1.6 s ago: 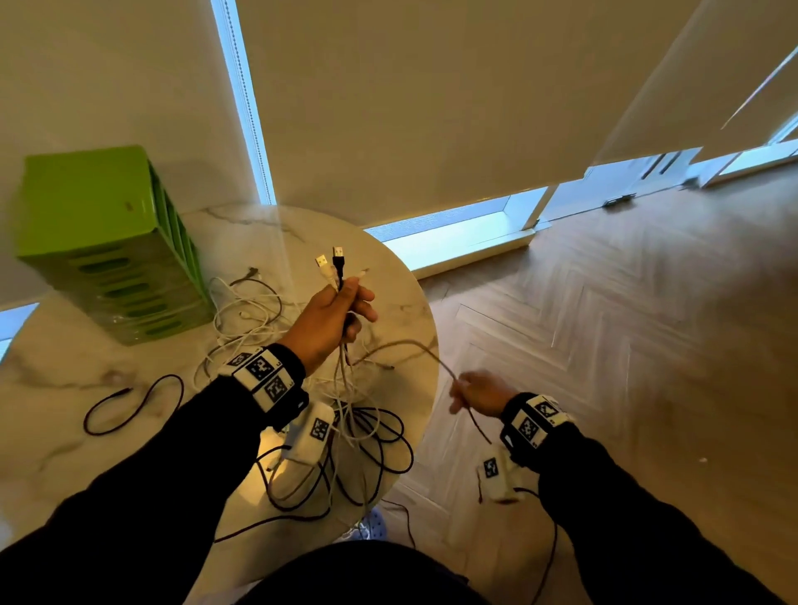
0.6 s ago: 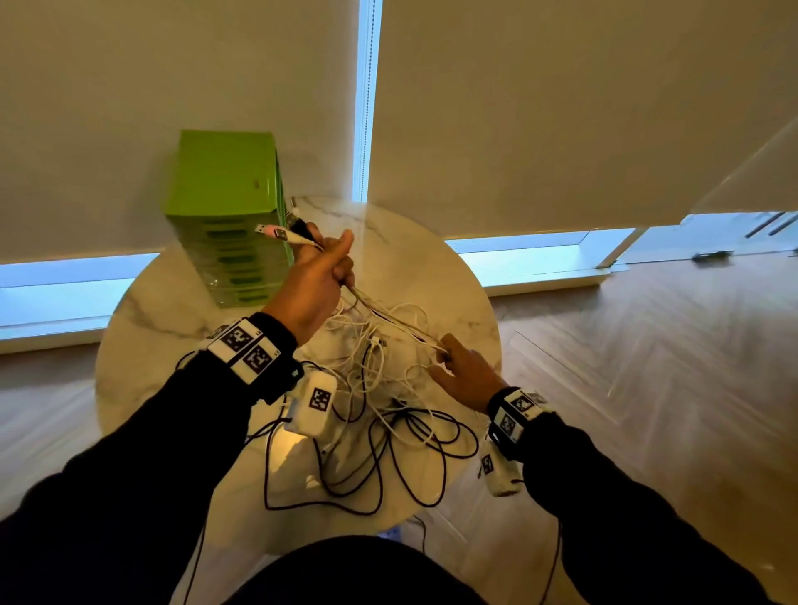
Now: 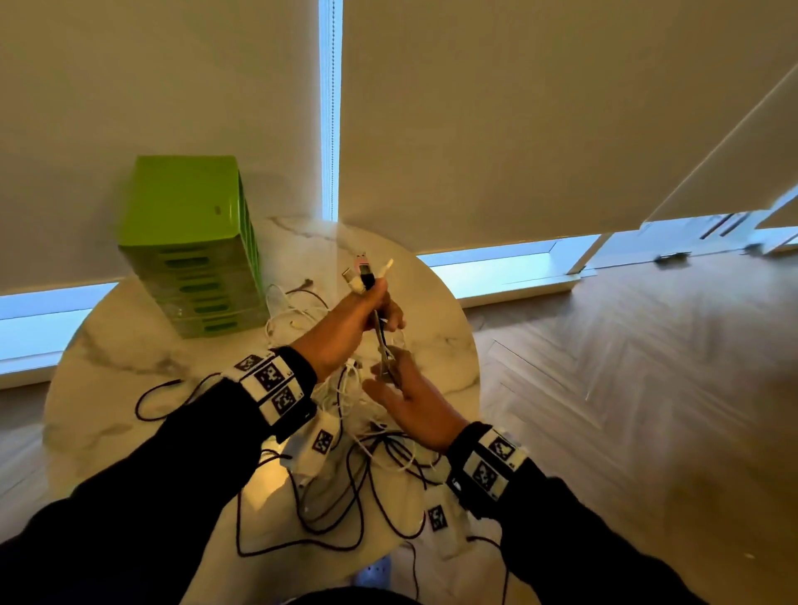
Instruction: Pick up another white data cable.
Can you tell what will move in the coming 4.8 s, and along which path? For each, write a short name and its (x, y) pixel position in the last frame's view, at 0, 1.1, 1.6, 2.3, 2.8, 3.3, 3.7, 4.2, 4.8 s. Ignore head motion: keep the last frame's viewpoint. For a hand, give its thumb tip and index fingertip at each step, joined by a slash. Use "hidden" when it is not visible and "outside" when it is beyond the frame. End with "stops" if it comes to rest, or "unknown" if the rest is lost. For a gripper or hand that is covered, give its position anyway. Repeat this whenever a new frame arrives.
bundle of data cables: (380, 337) (575, 393) (452, 375) (303, 402) (311, 405) (311, 402) (313, 406) (312, 413) (294, 393)
white data cable: hidden hidden hidden hidden (356, 389) (357, 411) (373, 380) (354, 329) (308, 385)
left hand: (383, 277)/(394, 321) (560, 396)/(552, 372) (453, 322)/(449, 359) (294, 339)/(288, 348) (308, 360)/(293, 363) (316, 368)/(303, 365) (321, 375)/(310, 372) (323, 368)/(310, 369) (270, 331)/(299, 350)
right hand: (364, 380)/(374, 351) (563, 368)/(575, 386) (441, 415)/(457, 431) (332, 445)/(327, 451) (362, 395)/(372, 398) (354, 413)/(372, 413) (373, 372)/(390, 385) (357, 327)/(354, 336) (310, 391)/(319, 412)

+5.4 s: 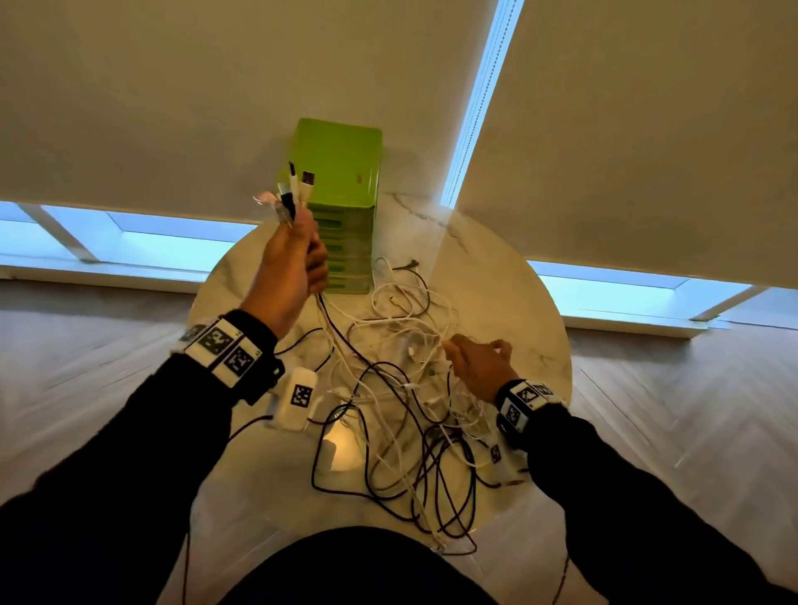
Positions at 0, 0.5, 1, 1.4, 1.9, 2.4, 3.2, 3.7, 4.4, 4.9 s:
bundle of data cables: (320, 299) (367, 339) (297, 286) (338, 355) (376, 364) (347, 344) (525, 394) (567, 414) (555, 397) (548, 404)
white data cable: (399, 321) (387, 308) (393, 322) (393, 318) (408, 326) (417, 278) (589, 356) (574, 483) (612, 462) (558, 442)
left hand: (301, 209)/(311, 243) (367, 268)/(390, 286) (253, 212)/(275, 232) (346, 265)/(359, 286) (389, 293)/(396, 309) (340, 254)/(346, 260) (584, 314)/(576, 336) (606, 342)/(600, 374) (578, 312)/(579, 344) (595, 331)/(588, 361)
right hand: (447, 339)/(449, 358) (379, 317)/(384, 330) (448, 355)/(463, 376) (411, 313)/(424, 340) (410, 339)/(417, 360) (447, 324)/(449, 327) (587, 371)/(581, 380) (591, 478)/(591, 441) (612, 517)/(627, 503) (509, 449)/(542, 475)

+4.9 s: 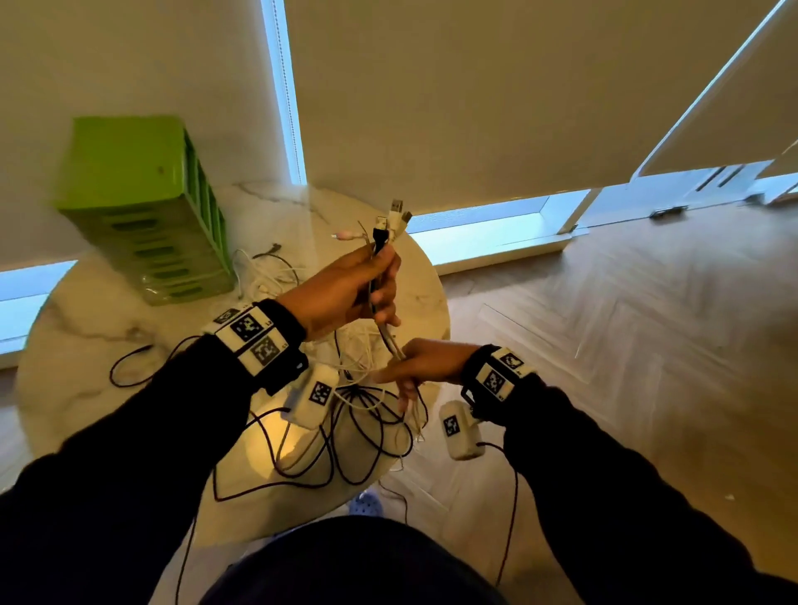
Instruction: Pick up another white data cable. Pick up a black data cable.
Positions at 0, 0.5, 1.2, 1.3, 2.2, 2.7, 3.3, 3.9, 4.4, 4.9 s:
bundle of data cables: (380, 327) (347, 270) (306, 324) (294, 328) (279, 353) (254, 376) (264, 356) (250, 341) (251, 346) (231, 337)
white data cable: (399, 357) (398, 303) hidden hidden hidden hidden hidden hidden hidden hidden
white data cable: hidden hidden hidden hidden hidden (304, 345) (287, 302) (286, 272) (253, 296) (265, 315)
left hand: (390, 248)/(393, 276) (337, 214)/(322, 215) (300, 234)/(300, 266) (293, 241)/(293, 271) (276, 283)/(273, 307) (256, 306)/(251, 334) (260, 284)/(265, 296) (246, 266)/(249, 275) (246, 275)/(247, 267) (184, 267)/(215, 278)
right hand: (370, 380)/(401, 391) (401, 331)/(421, 332) (350, 360)/(354, 384) (368, 335)/(369, 359) (372, 282)/(373, 274) (308, 346)/(312, 349) (282, 304)/(284, 281) (289, 280)/(285, 286) (255, 304)/(249, 309) (296, 341)/(288, 341)

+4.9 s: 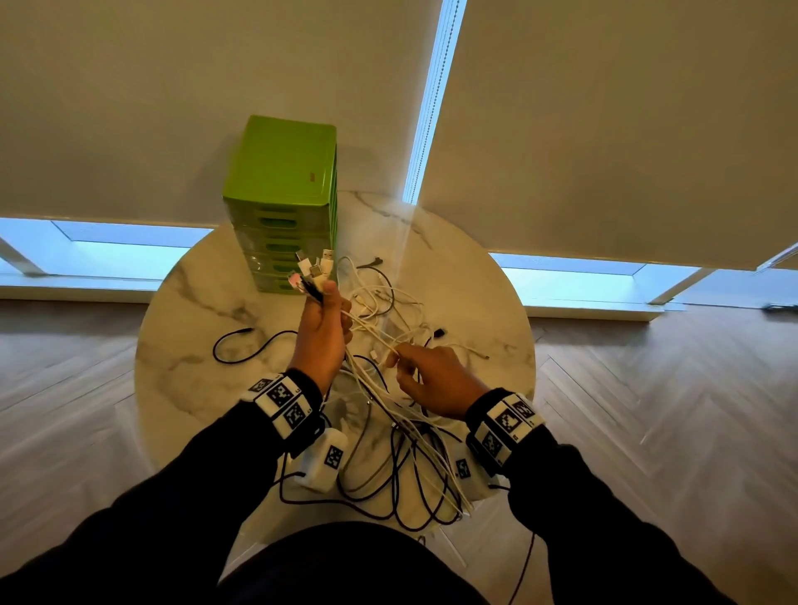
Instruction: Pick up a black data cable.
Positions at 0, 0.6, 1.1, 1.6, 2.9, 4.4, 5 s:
bundle of data cables: (348, 355) (300, 316) (328, 342) (262, 314) (239, 332) (502, 414) (539, 443)
white data cable: (380, 339) (378, 326) (339, 301) (335, 316) (320, 300) (559, 391) (600, 424)
left hand: (326, 279)/(347, 294) (254, 222)/(281, 259) (322, 272)/(345, 294) (226, 231)/(244, 260) (217, 245)/(230, 270) (554, 359)/(555, 372) (603, 401)/(594, 401)
right hand: (399, 371)/(391, 368) (435, 340)/(443, 362) (334, 318)/(335, 336) (396, 337)/(410, 359) (394, 317)/(403, 336) (529, 443)/(518, 407) (561, 435)/(552, 430)

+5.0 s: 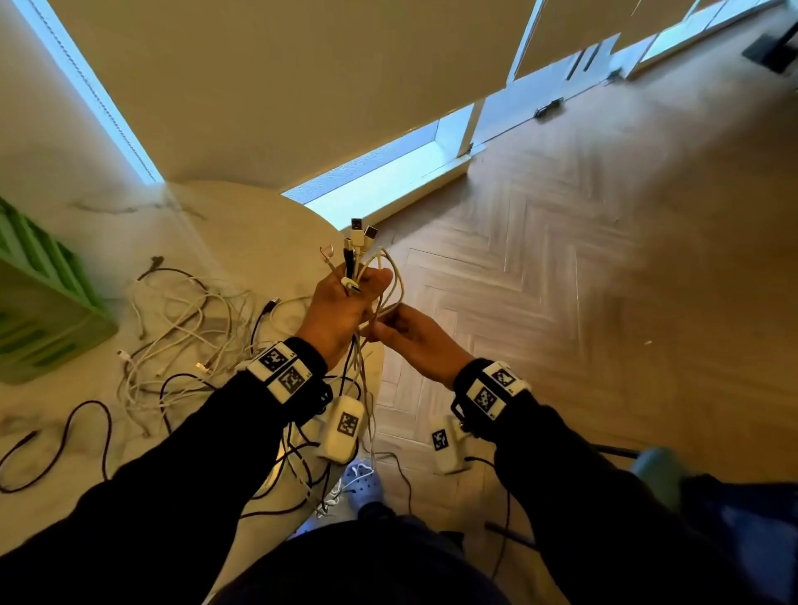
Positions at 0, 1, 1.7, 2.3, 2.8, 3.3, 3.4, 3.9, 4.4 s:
bundle of data cables: (357, 343) (317, 317) (307, 316) (294, 292) (211, 248) (218, 335) (189, 353) (134, 421) (155, 445)
white data cable: (397, 293) (335, 310) (327, 351) hidden hidden hidden hidden hidden hidden
left hand: (383, 274)/(379, 278) (296, 244)/(320, 257) (284, 235)/(286, 262) (242, 222)/(266, 254) (83, 161)/(106, 192) (163, 223)/(164, 267) (138, 240)/(136, 283) (63, 326)/(72, 369) (101, 357)/(106, 396)
right hand: (375, 323)/(371, 323) (340, 321)/(346, 327) (335, 354)/(327, 298) (319, 321)/(343, 332) (390, 322)/(399, 315) (327, 470)/(351, 438) (293, 430)/(351, 447) (243, 379)/(272, 376) (246, 341)/(259, 341)

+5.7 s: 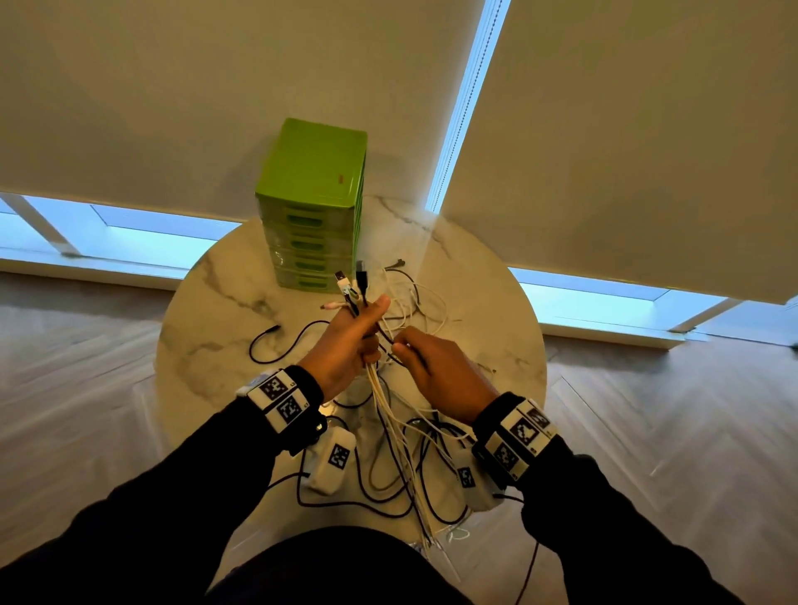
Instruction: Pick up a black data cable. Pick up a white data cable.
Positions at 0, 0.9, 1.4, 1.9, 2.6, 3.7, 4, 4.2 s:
bundle of data cables: (372, 372) (305, 330) (315, 355) (293, 338) (287, 358) (307, 358) (344, 361) (376, 360)
black data cable: (388, 339) (337, 347) (326, 331) (322, 324) (280, 295) (352, 332) (405, 344) (447, 348)
left hand: (385, 297)/(371, 316) (284, 221)/(293, 260) (308, 271)/(341, 294) (267, 235)/(279, 265) (281, 263)/(306, 282) (331, 280)/(349, 277) (381, 294)/(393, 300) (414, 290)/(422, 297)
right hand: (396, 347)/(397, 356) (370, 369)/(383, 397) (329, 286)/(314, 313) (368, 358)/(374, 392) (297, 307)/(289, 314) (358, 315)/(360, 345) (392, 345)/(394, 370) (453, 353)/(456, 379)

